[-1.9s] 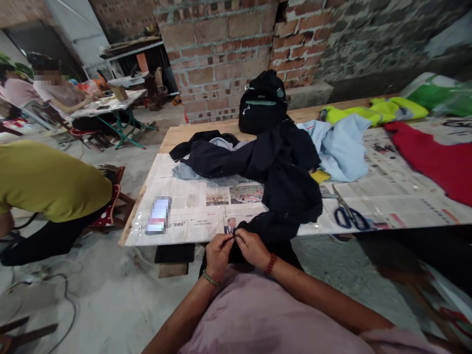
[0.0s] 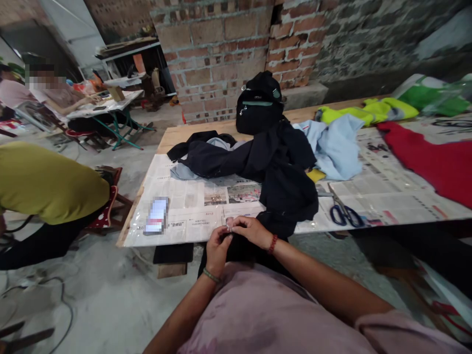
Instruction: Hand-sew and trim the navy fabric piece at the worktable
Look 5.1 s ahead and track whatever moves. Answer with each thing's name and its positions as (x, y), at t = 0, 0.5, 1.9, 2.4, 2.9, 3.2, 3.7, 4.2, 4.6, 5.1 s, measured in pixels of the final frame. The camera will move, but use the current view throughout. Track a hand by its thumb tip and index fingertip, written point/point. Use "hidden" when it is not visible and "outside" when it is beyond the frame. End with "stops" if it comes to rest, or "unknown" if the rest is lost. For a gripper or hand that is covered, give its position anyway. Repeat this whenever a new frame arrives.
navy fabric garment: (282, 197) (283, 196) (284, 198) (282, 199) (259, 188) (272, 182) (272, 198) stops
blue-handled scissors: (341, 208) (341, 208) (341, 208) (341, 208) (341, 208) (341, 208) (341, 208) (341, 208) (340, 209) (341, 219)
left hand: (231, 236)/(229, 230) (234, 236)/(233, 233) (235, 237)/(232, 233) (223, 223)/(222, 222) (220, 174)/(228, 170) (220, 202)/(229, 201) (210, 235)/(218, 237) (225, 223)/(230, 224) (223, 225)/(225, 226) (225, 226)/(225, 229)
right hand: (232, 230)/(232, 230) (233, 227)/(238, 226) (238, 217)/(238, 217) (240, 232)/(241, 233) (255, 171)/(249, 173) (261, 202)/(254, 205) (293, 226)/(285, 222) (342, 218)/(339, 213) (338, 220)/(343, 214) (333, 230)/(340, 227)

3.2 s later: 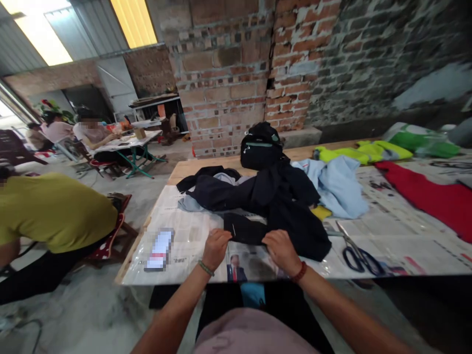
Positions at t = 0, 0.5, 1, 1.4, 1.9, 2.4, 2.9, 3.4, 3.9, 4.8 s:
navy fabric garment: (279, 218) (279, 235) stops
blue-handled scissors: (355, 252) (355, 252) (355, 252) (353, 253) (357, 266) (329, 283) (270, 296) (265, 289) (271, 289) (260, 283)
left hand: (227, 237)/(236, 237) (215, 274)/(223, 277) (231, 261)/(236, 263) (228, 262)/(231, 264) (231, 264)/(231, 267) (226, 270)/(229, 271) (234, 280)/(233, 279) (235, 278)/(236, 277) (231, 276)/(231, 274) (236, 278)/(234, 276)
right hand: (268, 240)/(261, 242) (304, 270)/(296, 264) (360, 264)/(356, 257) (356, 265)/(361, 259) (353, 278)/(360, 275) (327, 288)/(324, 279) (275, 299)/(269, 308) (265, 285)/(258, 297) (273, 287)/(266, 303) (256, 276)/(251, 292)

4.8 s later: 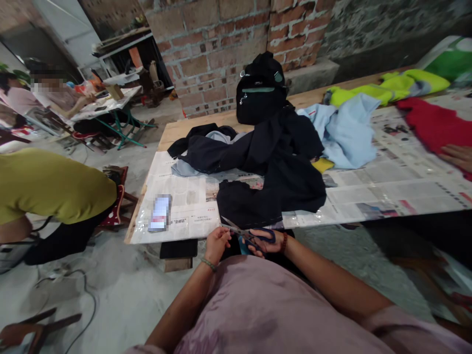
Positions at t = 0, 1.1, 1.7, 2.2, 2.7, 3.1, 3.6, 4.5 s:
navy fabric garment: (274, 193) (274, 193) (274, 193) (274, 193) (271, 188) (255, 183) (250, 188) (250, 188)
blue-handled scissors: (251, 237) (247, 240) (295, 245) (357, 196) (355, 199) stops
left hand: (231, 233)/(230, 231) (225, 237)/(226, 230) (212, 221)/(209, 215) (232, 212)/(230, 207) (214, 209)/(212, 204) (215, 208)/(212, 204) (214, 210)/(212, 205) (210, 206)/(210, 206)
right hand: (250, 230)/(245, 243) (250, 238)/(245, 244) (289, 249)/(281, 237) (351, 197)/(362, 198) (312, 180)/(317, 179) (265, 179)/(267, 174) unknown

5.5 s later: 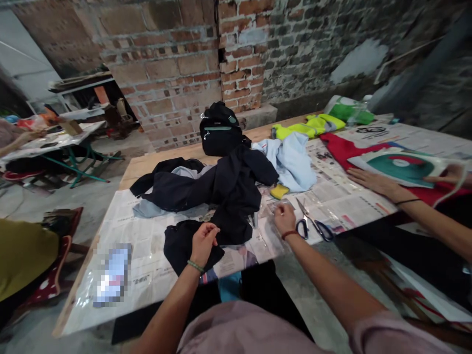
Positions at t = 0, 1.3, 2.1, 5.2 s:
yellow sponge: (279, 191) (278, 237) (141, 241) (146, 236)
small grey thread spool: (276, 208) hidden hidden (255, 235)
left hand: (219, 228)/(217, 229) (265, 237)/(263, 239) (144, 321)/(148, 324) (175, 315)/(179, 306)
right hand: (276, 209)/(275, 206) (277, 244)/(280, 222) (150, 244)/(148, 227) unknown

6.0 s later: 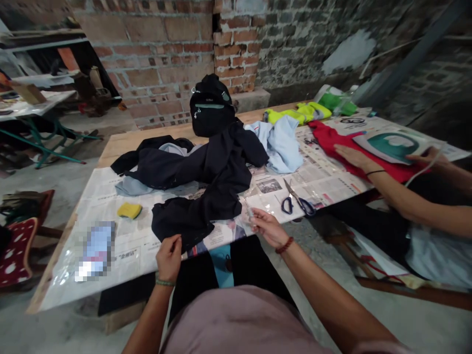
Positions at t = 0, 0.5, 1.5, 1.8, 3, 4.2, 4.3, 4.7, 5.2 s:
small grey thread spool: (251, 215) (225, 272) (224, 271) (226, 269) (237, 266) (261, 260) (264, 259) (265, 254) (240, 261)
left hand: (181, 240)/(183, 237) (215, 269)/(217, 259) (222, 275)/(224, 277) (229, 282)/(228, 275) (172, 284)/(173, 289) outside outside unknown
right hand: (252, 217)/(250, 210) (235, 268)/(225, 262) (228, 275)/(220, 262) (225, 276)/(221, 258) (237, 258)/(243, 268) (257, 248)/(265, 253) (260, 246)/(267, 251) (262, 245)/(269, 249) (244, 255)/(252, 261)

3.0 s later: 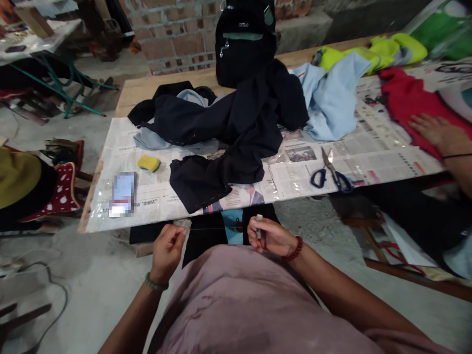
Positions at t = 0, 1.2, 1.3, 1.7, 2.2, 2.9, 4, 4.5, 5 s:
small grey thread spool: (259, 227) (289, 225) (293, 225) (293, 219) (265, 223) (295, 233) (305, 222) (303, 193) (298, 171)
left hand: (186, 232)/(187, 236) (104, 287)/(104, 290) (92, 298)/(93, 306) unknown
right hand: (252, 220)/(256, 230) (276, 214)/(283, 219) (279, 212)/(286, 218) (281, 211)/(288, 216) (261, 217)/(268, 224) (274, 213)/(277, 218) (285, 211)/(289, 214) (290, 201)/(293, 204) (283, 176)/(289, 176)

